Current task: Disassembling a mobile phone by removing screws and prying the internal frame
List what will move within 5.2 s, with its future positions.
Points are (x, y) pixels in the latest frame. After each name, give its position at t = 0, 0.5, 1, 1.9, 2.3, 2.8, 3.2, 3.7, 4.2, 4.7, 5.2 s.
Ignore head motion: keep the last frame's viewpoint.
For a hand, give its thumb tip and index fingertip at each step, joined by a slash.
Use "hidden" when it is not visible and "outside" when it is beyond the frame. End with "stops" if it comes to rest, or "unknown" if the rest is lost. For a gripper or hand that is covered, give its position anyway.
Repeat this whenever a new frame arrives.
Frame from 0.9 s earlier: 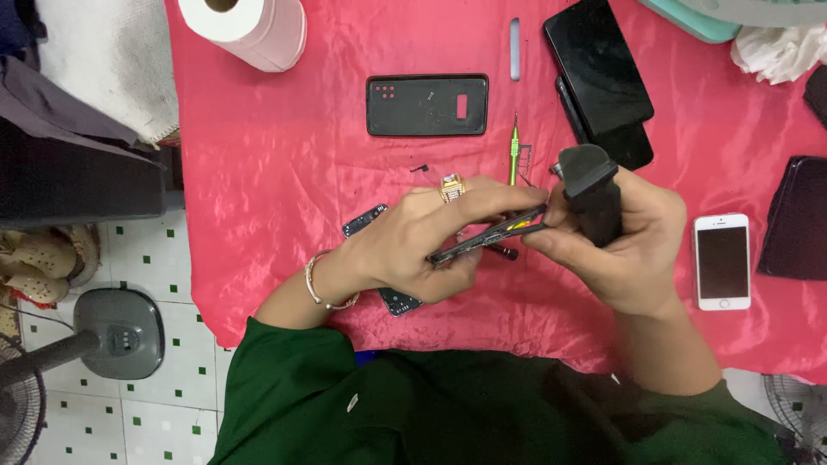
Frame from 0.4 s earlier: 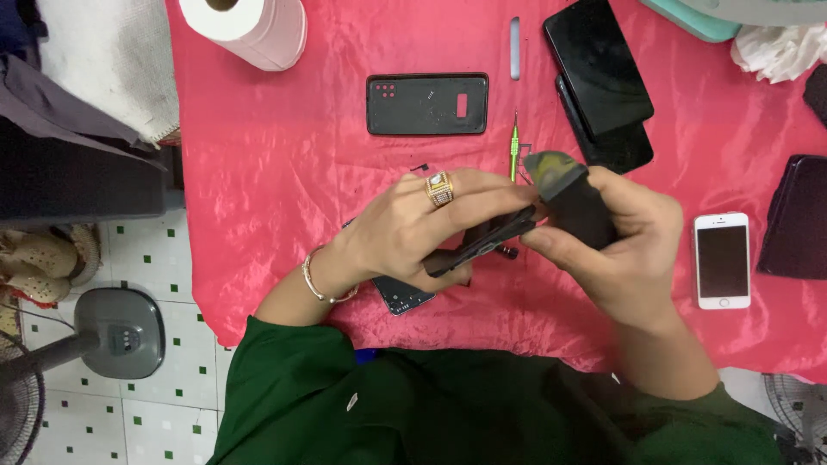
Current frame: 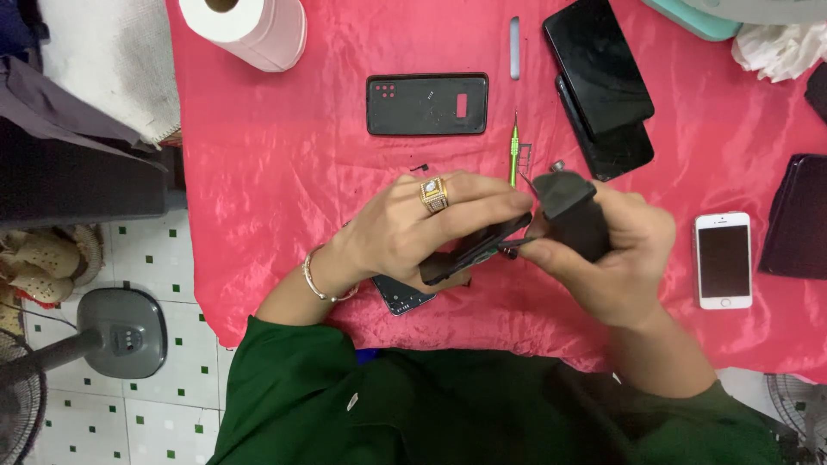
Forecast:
opened black phone with exposed battery and circuit board: (476, 249) (474, 241) (478, 230) (476, 242) (476, 239) (474, 232) (468, 235) (459, 237) (440, 258) (438, 266) (438, 266)
black-handled pry tool with flat metal blade: (572, 213) (577, 216) (582, 190) (579, 191) (577, 185) (601, 182) (534, 234) (530, 214) (597, 218) (550, 240) (565, 196)
left hand: (484, 260)/(516, 200) (467, 245)/(508, 201) (481, 238)/(520, 171) (483, 246)/(517, 170) (486, 242)/(516, 167) (486, 234)/(511, 162) (475, 239)/(510, 162) (467, 241)/(508, 155) (456, 251)/(495, 198) (461, 254)/(501, 195) (465, 260)/(507, 210)
right hand: (517, 244)/(542, 220) (520, 236)/(542, 236) (534, 203)/(550, 211) (536, 205)/(549, 216) (534, 201)/(550, 211) (527, 199)/(573, 177) (509, 225)/(515, 205) (496, 224)/(509, 196) (601, 228)/(600, 200) (584, 318)/(569, 219) (573, 204)/(546, 181)

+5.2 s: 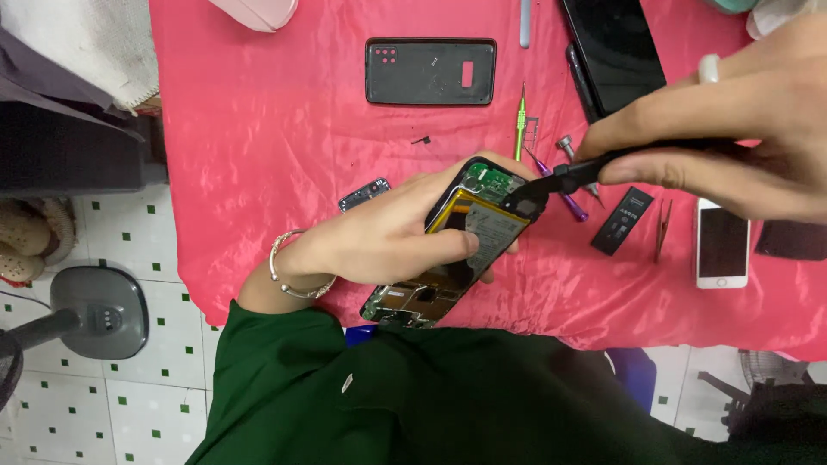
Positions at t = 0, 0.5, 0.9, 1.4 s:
black-handled pry tool with flat metal blade: (597, 169) (558, 204) (597, 173) (579, 182)
right hand: (606, 178)/(576, 153) (653, 219)/(581, 177) (601, 184)/(582, 149) (600, 193)/(574, 159)

